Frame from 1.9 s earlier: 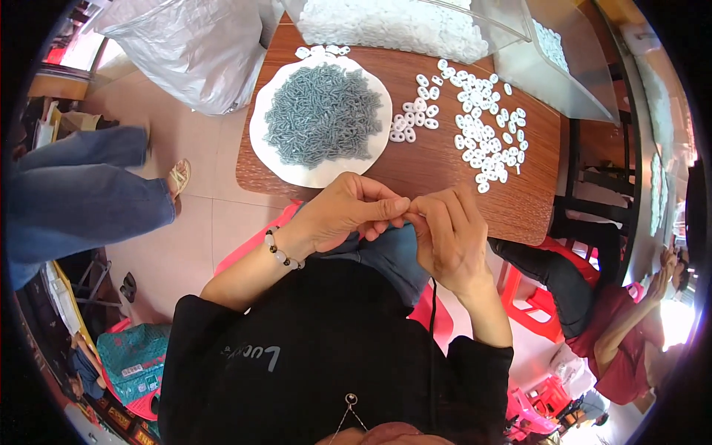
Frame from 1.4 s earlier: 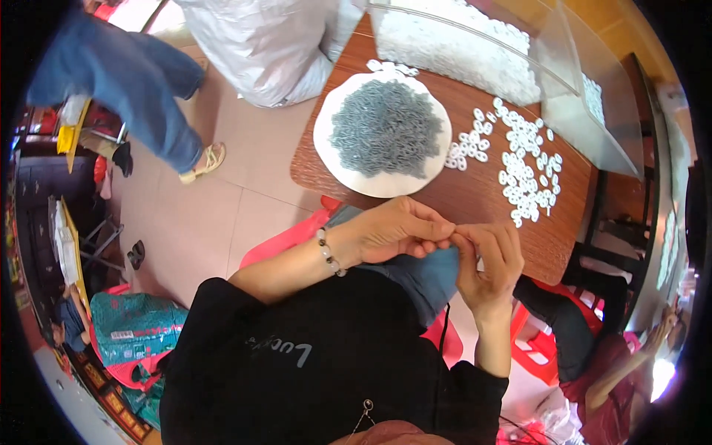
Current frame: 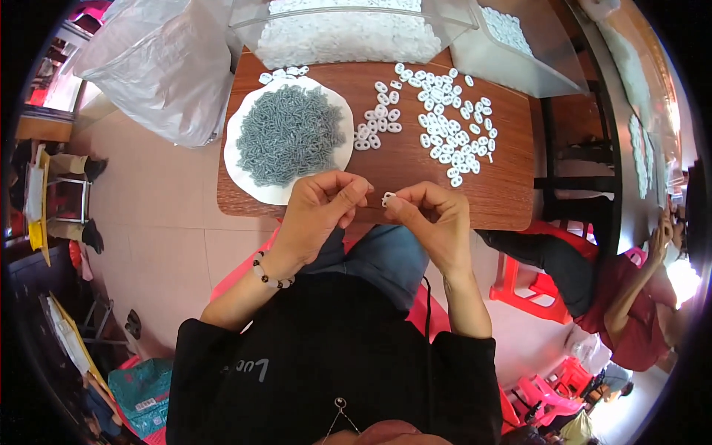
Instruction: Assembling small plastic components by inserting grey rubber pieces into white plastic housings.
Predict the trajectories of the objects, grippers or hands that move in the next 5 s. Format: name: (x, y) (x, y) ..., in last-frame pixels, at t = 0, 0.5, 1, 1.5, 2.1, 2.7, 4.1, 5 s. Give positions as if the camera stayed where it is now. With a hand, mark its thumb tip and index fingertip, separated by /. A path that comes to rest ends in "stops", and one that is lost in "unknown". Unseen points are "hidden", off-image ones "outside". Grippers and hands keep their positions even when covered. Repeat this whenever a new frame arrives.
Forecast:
left hand: (363, 184)/(369, 192) (366, 192)/(369, 197) (366, 199)/(366, 199) (365, 203)/(367, 201) (366, 194)/(373, 196) stops
right hand: (394, 203)/(393, 201) (387, 203)/(389, 206) (384, 204)/(386, 209) stops

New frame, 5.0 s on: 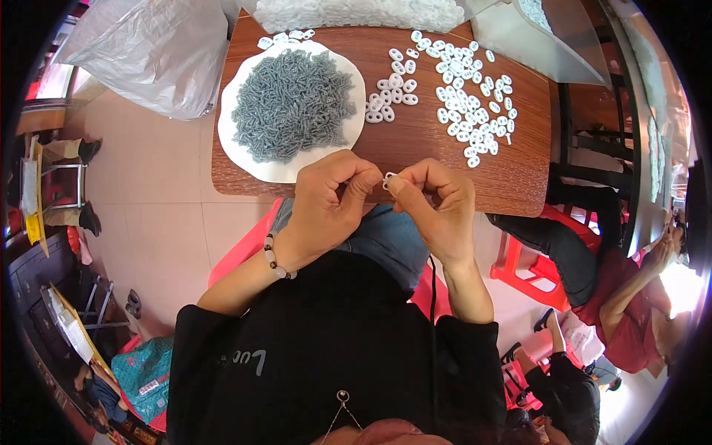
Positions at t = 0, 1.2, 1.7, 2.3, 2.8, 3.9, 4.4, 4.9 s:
small white plastic insert: (388, 180) (412, 139) (403, 130) stops
white oval plastic housing: hidden (347, 194) (347, 194) (345, 193) (342, 189) (333, 188) (333, 189) (311, 191)
left hand: (376, 172)/(374, 179) (368, 192)/(374, 196) (367, 195)/(375, 196) (366, 191)/(373, 195) (363, 186)/(371, 187) (356, 184)/(364, 182) stops
right hand: (395, 182)/(396, 190) (414, 142)/(422, 149) (399, 134)/(396, 121) (401, 144)/(398, 132) (395, 141)/(396, 134) (384, 141)/(368, 125) (382, 147)/(365, 128) (379, 145)/(360, 128)

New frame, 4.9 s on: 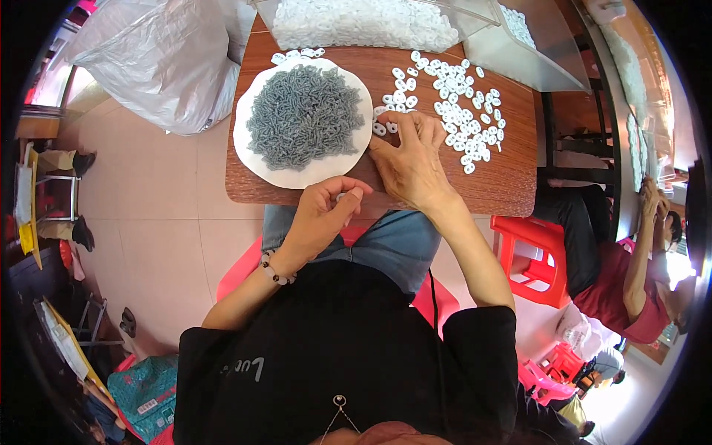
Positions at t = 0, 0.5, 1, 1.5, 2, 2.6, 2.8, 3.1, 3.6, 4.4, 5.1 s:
white oval plastic housing: (323, 198) (302, 200) (281, 203) hidden hidden hidden hidden hidden hidden hidden hidden
left hand: (361, 192)/(369, 193) (326, 191)/(338, 206) (281, 171)/(298, 200) (291, 176)/(297, 204) (305, 186)/(313, 212) (364, 220)/(365, 230) (363, 219)/(365, 227) (364, 221)/(367, 222) (364, 225)/(366, 227) (356, 215)/(358, 221) (350, 206)/(352, 214)
right hand: (384, 155)/(367, 139) (384, 153)/(368, 135) (400, 143)/(391, 127) (388, 133)/(383, 123) (393, 124)/(390, 115) (384, 225)/(385, 217) (384, 228)/(389, 219) (386, 258)/(382, 241) (413, 189)/(425, 166) (432, 222)/(430, 218) (423, 76)/(418, 70)

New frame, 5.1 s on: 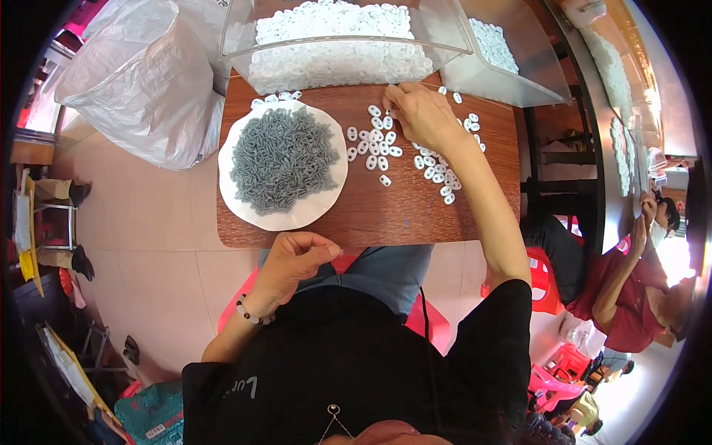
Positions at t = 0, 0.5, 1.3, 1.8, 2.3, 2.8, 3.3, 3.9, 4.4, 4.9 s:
small white plastic insert: (388, 111) (393, 197) (371, 233) (371, 231) (377, 235) (372, 239) (368, 239) (377, 224) (376, 231) (372, 232)
white oval plastic housing: hidden (327, 235) (337, 237) (333, 234) (335, 240) (335, 242) (333, 244) (342, 237) (335, 234) (334, 238)
left hand: (334, 248)/(337, 254) (350, 234)/(354, 235) (362, 233)/(366, 235) (355, 229)/(361, 230) (361, 241)/(362, 241) (361, 245)/(361, 246) (357, 245)/(356, 245) (342, 224)/(363, 228) (354, 229)/(362, 231) (358, 235)/(363, 233)
right hand: (400, 110)/(395, 104) (396, 201)/(393, 196) (378, 240)/(375, 236) (376, 239)/(375, 234) (382, 238)/(381, 241) (379, 243)/(379, 246) (374, 243)/(375, 246) (382, 228)/(377, 230) (381, 235)/(380, 238) (378, 237)/(376, 239)

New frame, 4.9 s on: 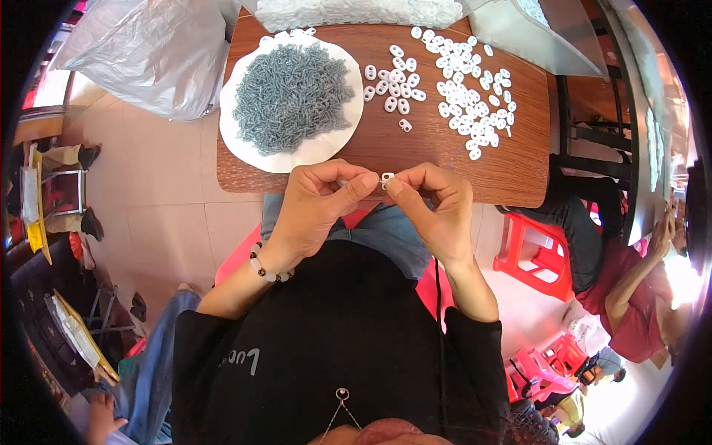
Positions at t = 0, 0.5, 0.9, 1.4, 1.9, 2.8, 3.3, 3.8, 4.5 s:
small white plastic insert: (387, 179) (385, 180) (390, 175) (400, 167) (403, 171) (398, 183) (395, 184) (393, 184) (387, 217)
white oval plastic housing: (343, 182) (342, 185) (349, 178) (357, 170) (370, 173) (373, 180) (372, 180) (371, 181) (379, 210)
tiny grey spring-like piece: (379, 181) (379, 179) (379, 177) (390, 167) (392, 171) (387, 184) (384, 184) (382, 185) hidden
left hand: (371, 180)/(376, 179) (372, 183)/(376, 182) (366, 177)/(377, 174) (354, 168)/(372, 155) (361, 172)/(378, 161) (363, 182)/(377, 167) (363, 184)/(375, 167) (363, 184)/(377, 168) (377, 212)/(386, 206)
right hand: (393, 185)/(391, 188) (391, 185)/(389, 188) (394, 181)/(392, 183) (407, 170)/(401, 173) (413, 176)/(403, 179) (404, 189)/(400, 193) (399, 188)/(395, 191) (398, 190)/(395, 192) (382, 227)/(391, 199)

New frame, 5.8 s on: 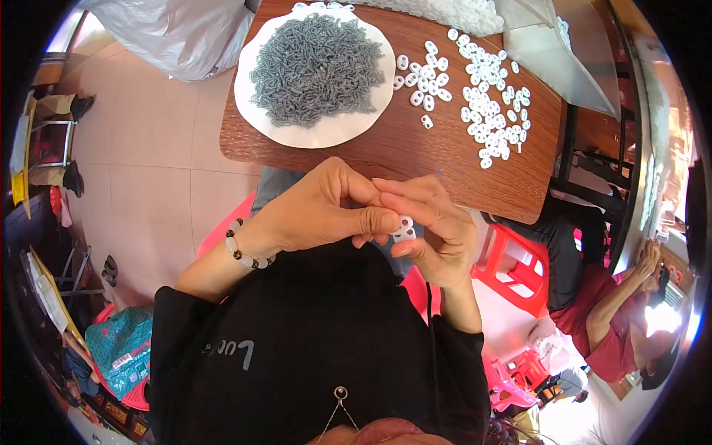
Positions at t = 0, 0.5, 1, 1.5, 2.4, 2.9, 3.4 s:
white oval plastic housing: (404, 225) (405, 226) (402, 229) (401, 233) (441, 165) (464, 160) (464, 149)
left hand: (402, 223)/(383, 238) (400, 228)/(393, 237) (399, 228)/(390, 239) (396, 232)/(391, 242) (428, 141)/(431, 179) (451, 145)/(454, 168) (450, 136)/(457, 152)
right hand: (391, 260)/(387, 198) (389, 257)/(387, 205) (388, 257)/(385, 208) (385, 258)/(383, 212) (460, 191)/(431, 137) (489, 173)/(461, 134) (473, 161)/(465, 128)

